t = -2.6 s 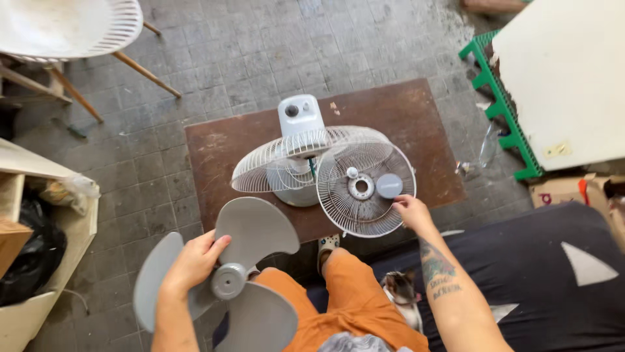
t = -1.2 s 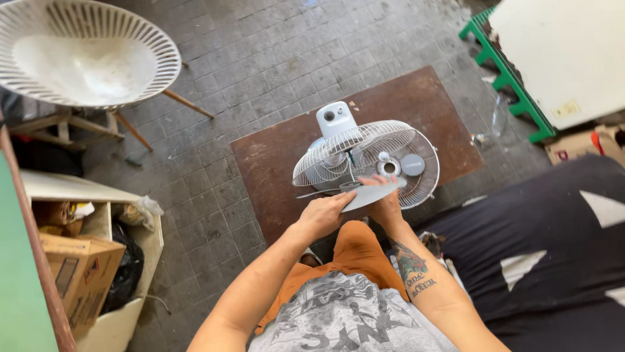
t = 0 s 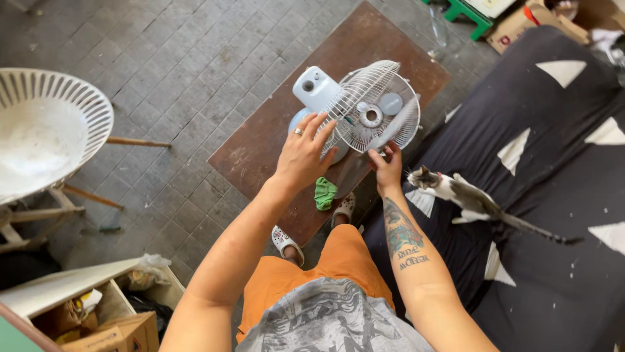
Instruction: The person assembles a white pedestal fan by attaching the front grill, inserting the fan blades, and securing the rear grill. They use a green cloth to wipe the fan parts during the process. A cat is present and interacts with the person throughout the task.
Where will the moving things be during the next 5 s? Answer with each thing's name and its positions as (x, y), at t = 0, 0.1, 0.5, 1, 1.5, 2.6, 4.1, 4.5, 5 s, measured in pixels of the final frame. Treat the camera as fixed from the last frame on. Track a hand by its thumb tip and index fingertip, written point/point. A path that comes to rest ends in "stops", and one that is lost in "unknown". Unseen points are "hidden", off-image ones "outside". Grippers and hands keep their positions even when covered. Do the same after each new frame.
gray three-blade fan propeller: (383, 143) (370, 145) (371, 152) (372, 155) (374, 150) (371, 138) (394, 147) (402, 154) (378, 156)
white fan body with rear grill: (332, 108) (329, 102) (331, 99) (329, 97) (331, 107) (335, 101) (393, 103) (393, 103) (361, 105)
left hand: (334, 150)/(333, 122) (336, 147)/(336, 121) (331, 132)/(323, 98) (332, 156)/(332, 139) (346, 130)/(340, 129) (346, 129)/(338, 127) (356, 119)/(362, 123) (382, 137)/(377, 115) (341, 128)/(343, 97)
right hand: (372, 152)/(386, 140) (363, 154)/(383, 139) (363, 160)/(379, 148) (358, 166)/(376, 157) (360, 161)/(364, 165) (355, 152)/(356, 150) (380, 154)/(413, 136) (392, 167)/(396, 155) (368, 168)/(370, 161)

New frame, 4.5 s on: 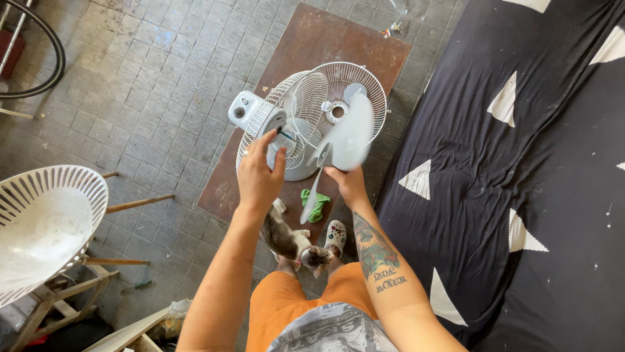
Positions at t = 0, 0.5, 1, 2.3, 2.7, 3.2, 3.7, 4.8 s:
gray three-blade fan propeller: (334, 152) (322, 157) (300, 166) (316, 143) (314, 140) (312, 140) (305, 145) (303, 148)
white fan body with rear grill: (273, 123) (256, 128) (210, 145) (259, 132) (264, 135) (266, 136) (267, 131) (259, 132)
left hand: (283, 151)/(273, 132) (255, 153)/(243, 124) (236, 167)/(227, 141) (290, 143)/(294, 143) (291, 143)/(295, 149) (286, 150)/(278, 151) (292, 143)/(294, 144) (280, 147)/(280, 147)
right hand: (326, 168)/(330, 153) (316, 172)/(317, 164) (288, 178)/(296, 161) (307, 172)/(320, 146) (309, 166)/(317, 140) (311, 165)/(319, 140) (302, 168)/(301, 159) (290, 158)/(303, 143)

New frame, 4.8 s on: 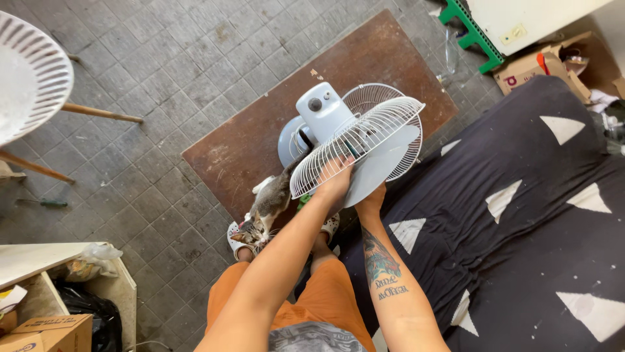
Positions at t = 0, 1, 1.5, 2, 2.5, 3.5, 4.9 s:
gray three-blade fan propeller: (369, 172) (376, 174) (370, 148) (362, 146) (363, 142) (356, 137) (365, 140)
left hand: (352, 159)/(345, 156) (387, 126)/(391, 114) (366, 111)/(369, 102) (331, 92)/(320, 85) (328, 92)/(317, 81) (340, 93)/(314, 75) (354, 124)/(344, 93)
right hand: (350, 174)/(370, 166) (354, 178)/(370, 169) (344, 164)/(371, 149) (349, 165)/(360, 164) (354, 166)/(358, 162) (355, 156)/(359, 152) (341, 155)/(351, 133)

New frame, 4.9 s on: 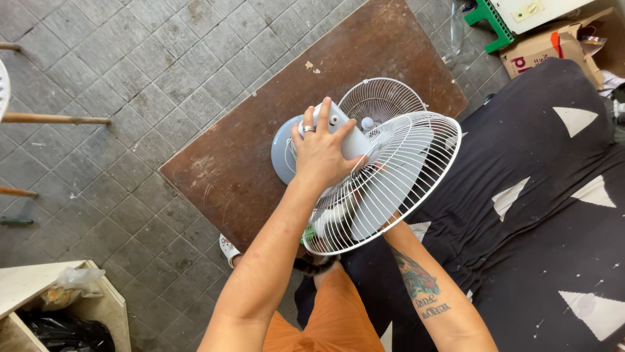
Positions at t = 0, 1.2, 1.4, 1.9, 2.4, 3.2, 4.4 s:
gray three-blade fan propeller: (381, 186) (407, 190) (407, 190) (407, 190) (402, 203) (388, 201) (375, 188)
white fan body with rear grill: (359, 161) (372, 170) (372, 170) (372, 170) (371, 175) (367, 177) (359, 177)
left hand: (366, 163)/(353, 124) (470, 272)/(453, 238) (461, 279)/(443, 249) (412, 280)/(404, 252) (373, 249)/(398, 219) (367, 260)/(401, 231) (446, 261)/(425, 214)
right hand: (348, 187)/(359, 161) (376, 211)/(373, 200) (380, 227)/(377, 212) (396, 236)/(394, 221) (396, 232)/(426, 190) (399, 209)/(424, 178) (397, 238)/(395, 222)

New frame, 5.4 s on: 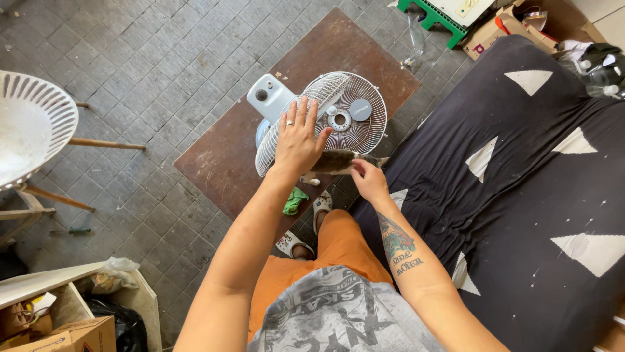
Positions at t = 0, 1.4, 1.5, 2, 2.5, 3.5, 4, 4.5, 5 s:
round white wire front grill: (343, 116) (347, 113) (355, 110) (385, 105) (394, 166) (363, 216) (380, 208) (399, 160) (402, 131)
round gray logo cap: (360, 110) (360, 110) (374, 103) (408, 99) (421, 162) (393, 208) (414, 191) (423, 137) (421, 104)
small white blade-locking knob: (332, 110) (332, 110) (342, 105) (370, 94) (381, 148) (349, 195) (362, 189) (377, 151) (385, 120)
left hand: (331, 128)/(313, 99) (380, 88)/(367, 85) (381, 86)/(369, 83) (391, 89)/(379, 78) (383, 146)/(374, 128) (306, 199)/(302, 190) (317, 201)/(320, 194) (334, 167)/(334, 160) (345, 152)/(342, 146)
right hand: (352, 169)/(354, 159) (389, 117)/(388, 115) (395, 111)/(393, 110) (435, 109)/(431, 109) (446, 176)/(442, 174) (424, 227)/(419, 223) (393, 204)/(398, 189) (378, 158)/(382, 145) (386, 125)/(387, 113)

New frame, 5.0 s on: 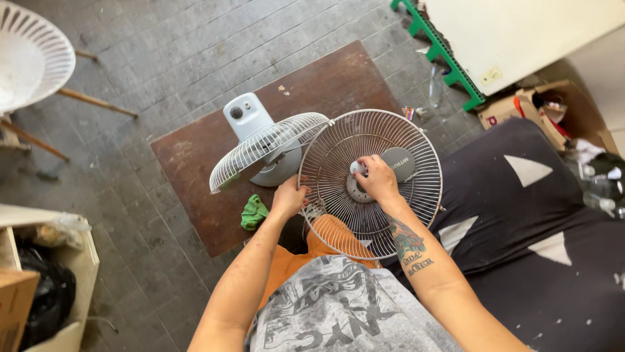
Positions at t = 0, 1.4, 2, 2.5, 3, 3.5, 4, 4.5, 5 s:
round white wire front grill: (368, 185) (245, 199) (247, 198) stops
round gray logo cap: (397, 164) (255, 175) (257, 182) (251, 181) (242, 169) (305, 167) (320, 165) (324, 174) hidden
small white blade-locking knob: (356, 168) (227, 198) (235, 201) (231, 193) (238, 194) hidden hidden hidden (308, 177)
left hand: (304, 187)/(306, 179) (204, 224)/(204, 219) (209, 215)/(189, 210) (234, 197)/(233, 187) (240, 196)/(235, 191) (303, 192)/(301, 189) (317, 175)/(315, 173) (279, 205)/(274, 201) (284, 214)/(279, 207)
right hand: (354, 174)/(359, 163) (231, 203)/(224, 194) (242, 187)/(237, 183) (254, 177)/(244, 169) (252, 180)/(243, 169) (310, 158)/(309, 149) (325, 154)/(323, 148) (288, 177)/(290, 162) (305, 167)/(302, 162)

